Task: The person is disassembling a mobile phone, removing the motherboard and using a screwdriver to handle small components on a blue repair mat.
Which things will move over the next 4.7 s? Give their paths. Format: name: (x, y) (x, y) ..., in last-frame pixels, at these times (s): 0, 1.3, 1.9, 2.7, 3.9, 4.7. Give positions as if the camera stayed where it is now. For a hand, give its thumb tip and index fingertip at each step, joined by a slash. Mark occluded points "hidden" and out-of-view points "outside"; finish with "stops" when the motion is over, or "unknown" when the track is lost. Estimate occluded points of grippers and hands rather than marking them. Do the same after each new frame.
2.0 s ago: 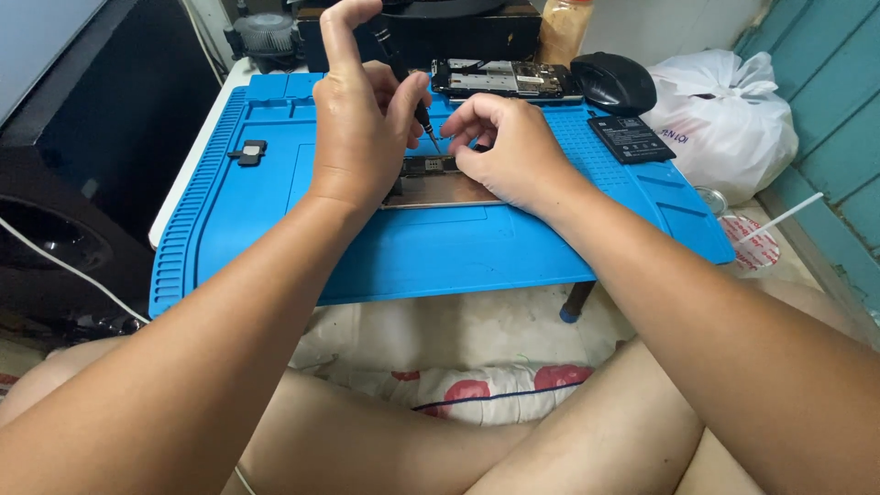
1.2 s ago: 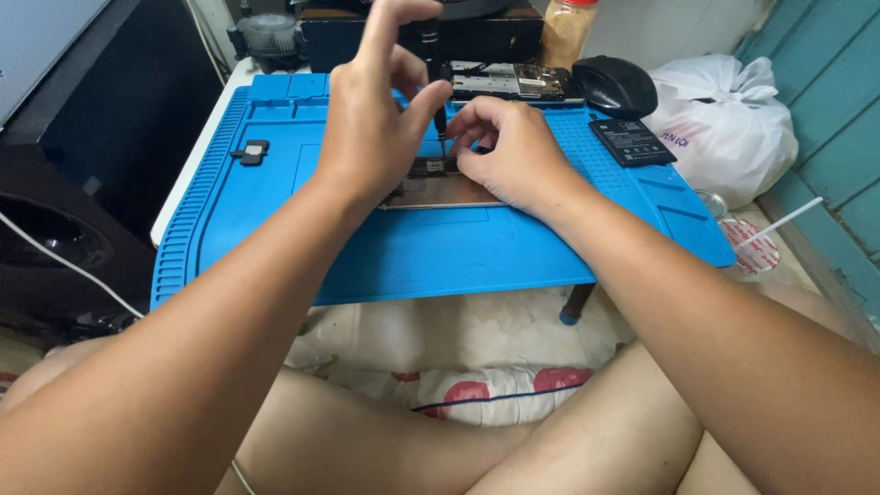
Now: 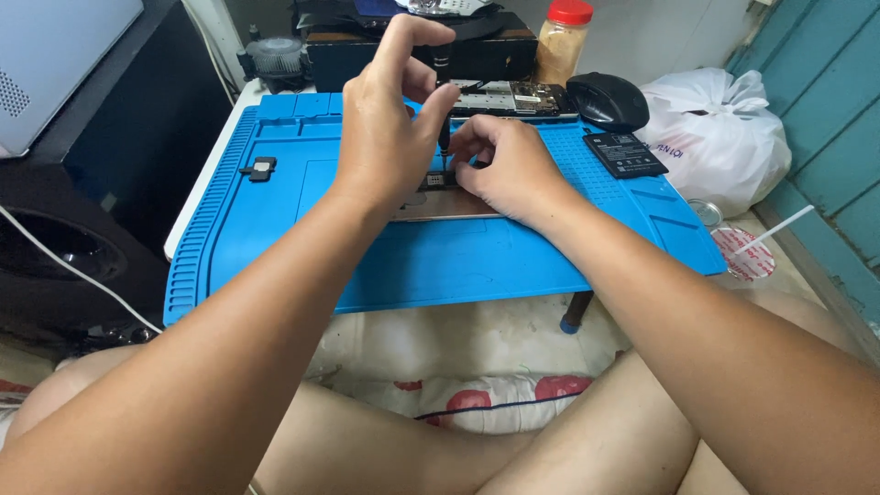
black precision screwdriver: (443, 99) (444, 100) (398, 89) hidden hidden hidden
opened phone with exposed motherboard: (443, 197) (442, 198) (442, 197) (435, 201) (422, 213) (425, 208)
left hand: (447, 93)/(447, 45) (450, 88)/(451, 43) (395, 66)/(358, 11) (196, 150)/(221, 95) (277, 183)/(271, 167) (465, 249)/(438, 220)
right hand: (461, 167)/(449, 154) (459, 168)/(449, 155) (456, 164)/(443, 157) (436, 220)/(446, 171) (471, 201)/(459, 180) (482, 236)/(446, 207)

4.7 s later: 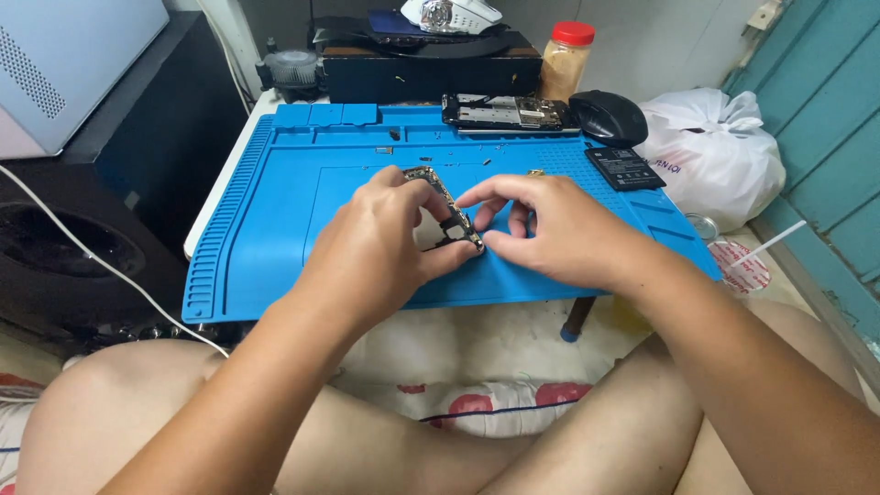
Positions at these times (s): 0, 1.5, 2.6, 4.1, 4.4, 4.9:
black precision screwdriver: hidden hidden (412, 203) (405, 204) (415, 210) (380, 193)
left hand: (472, 252)/(447, 225) (446, 241)/(448, 245) (442, 269)/(439, 247) (431, 261)/(436, 241) (439, 257)/(453, 246) (411, 235)/(416, 231)
right hand: (488, 240)/(455, 212) (465, 249)/(459, 234) (464, 265)/(462, 244) (452, 262)/(453, 235) stops

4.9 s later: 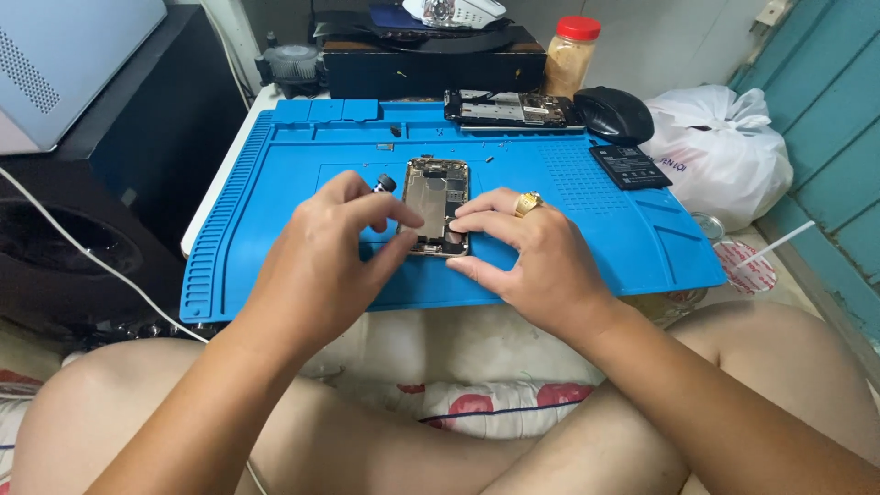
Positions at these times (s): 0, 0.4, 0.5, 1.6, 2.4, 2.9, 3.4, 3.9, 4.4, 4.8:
black precision screwdriver: (380, 191) (399, 219) (398, 222) (299, 114) (322, 112) (326, 115) (393, 179) (400, 183) stops
left hand: (411, 234)/(417, 230) (420, 259)/(434, 252) (413, 257)/(436, 252) (312, 143)/(323, 70) (333, 105)/(328, 101) (333, 106)/(330, 103) (397, 164)/(398, 170) (406, 169)/(400, 173) stops
right hand: (450, 259)/(453, 233) (451, 259)/(452, 230) (451, 259)/(452, 230) (450, 258)/(453, 232) (450, 257)/(453, 229) (448, 254)/(451, 229) (449, 236)/(451, 226) (457, 226)/(455, 224) stops

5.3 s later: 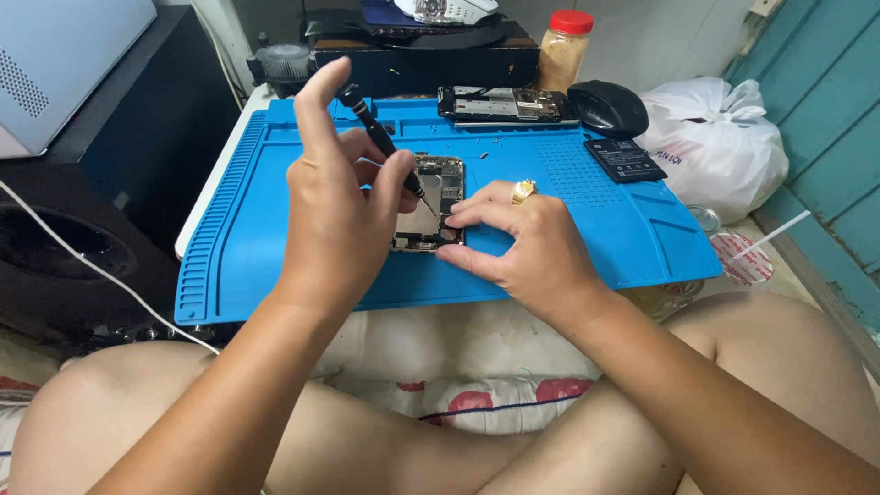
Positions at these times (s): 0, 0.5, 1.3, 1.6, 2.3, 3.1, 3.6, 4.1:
black precision screwdriver: (388, 148) (407, 153) (443, 149) (449, 149) (440, 149) (446, 148) (452, 148) (431, 148)
left hand: (404, 155)/(351, 73) (423, 171)/(396, 89) (440, 153)/(456, 85) (451, 137)/(472, 88) (442, 132)/(455, 87) (457, 144)/(465, 86) (437, 144)/(477, 87) (439, 159)/(437, 84)

